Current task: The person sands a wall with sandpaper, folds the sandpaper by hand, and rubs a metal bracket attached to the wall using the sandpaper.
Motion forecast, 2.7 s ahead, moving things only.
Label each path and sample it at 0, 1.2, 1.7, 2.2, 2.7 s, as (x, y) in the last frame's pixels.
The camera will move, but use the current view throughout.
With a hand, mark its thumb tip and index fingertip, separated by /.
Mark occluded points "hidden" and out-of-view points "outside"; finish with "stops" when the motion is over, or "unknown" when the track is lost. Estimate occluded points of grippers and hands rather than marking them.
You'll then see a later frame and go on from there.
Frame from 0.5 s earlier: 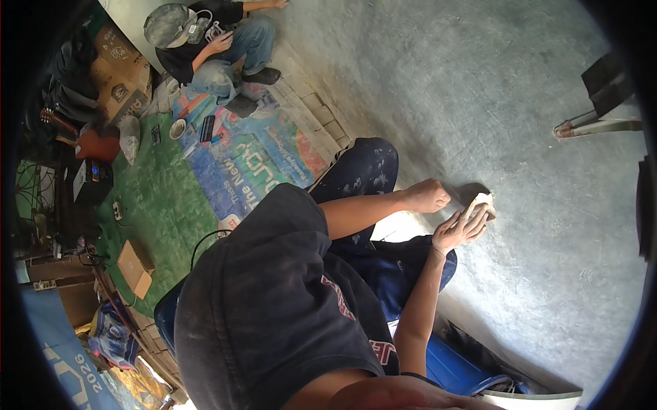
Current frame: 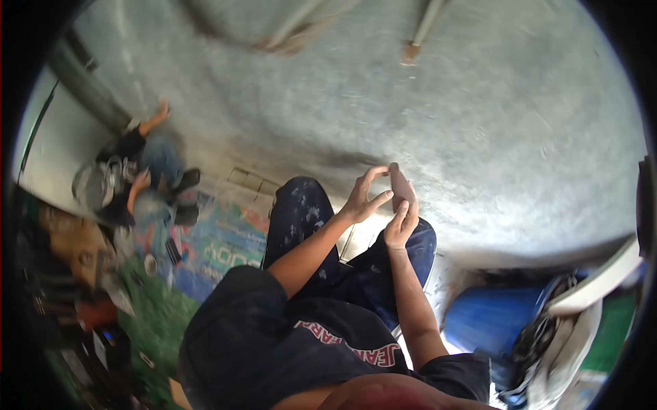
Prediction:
piece of sandpaper: (401, 187) (382, 123) (367, 150) (393, 157) (452, 108)
left hand: (392, 195)/(390, 168) (418, 139)/(373, 98) (396, 178)/(368, 138) (412, 179)/(401, 141) (479, 146)/(475, 98)

